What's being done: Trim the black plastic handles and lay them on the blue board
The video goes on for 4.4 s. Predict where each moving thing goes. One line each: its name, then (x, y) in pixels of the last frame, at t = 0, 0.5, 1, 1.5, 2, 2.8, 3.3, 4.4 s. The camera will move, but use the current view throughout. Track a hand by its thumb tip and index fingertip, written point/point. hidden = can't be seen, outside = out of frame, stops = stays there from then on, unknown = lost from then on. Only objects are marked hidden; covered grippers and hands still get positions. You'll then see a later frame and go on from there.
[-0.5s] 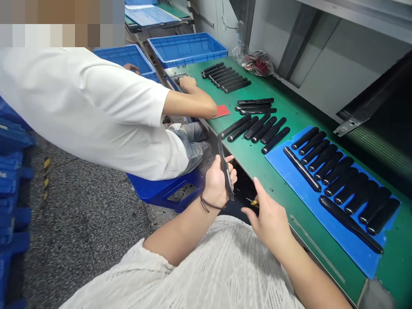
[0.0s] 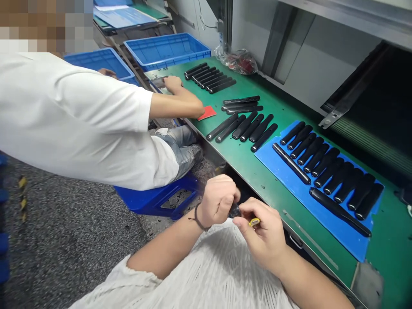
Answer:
black plastic handle: (234, 209) (247, 216) (252, 208) (247, 220) (251, 220) (255, 212) (254, 205) (240, 174)
yellow trimming knife: (254, 221) (281, 207) (299, 210) (278, 194) (299, 190) (289, 206) (284, 213) (270, 209)
left hand: (230, 199)/(236, 202) (248, 199)/(241, 211) (250, 186)/(246, 208) (254, 184)/(261, 197) (257, 187)/(258, 206) (261, 172)/(263, 189) (258, 164)/(262, 179) (231, 143)/(240, 152)
right hand: (237, 222)/(240, 217) (238, 238)/(256, 220) (243, 220)/(261, 214) (262, 203)/(270, 197) (258, 197)/(277, 198) (250, 217)/(265, 213) (249, 223)/(262, 219) (257, 219)/(265, 202)

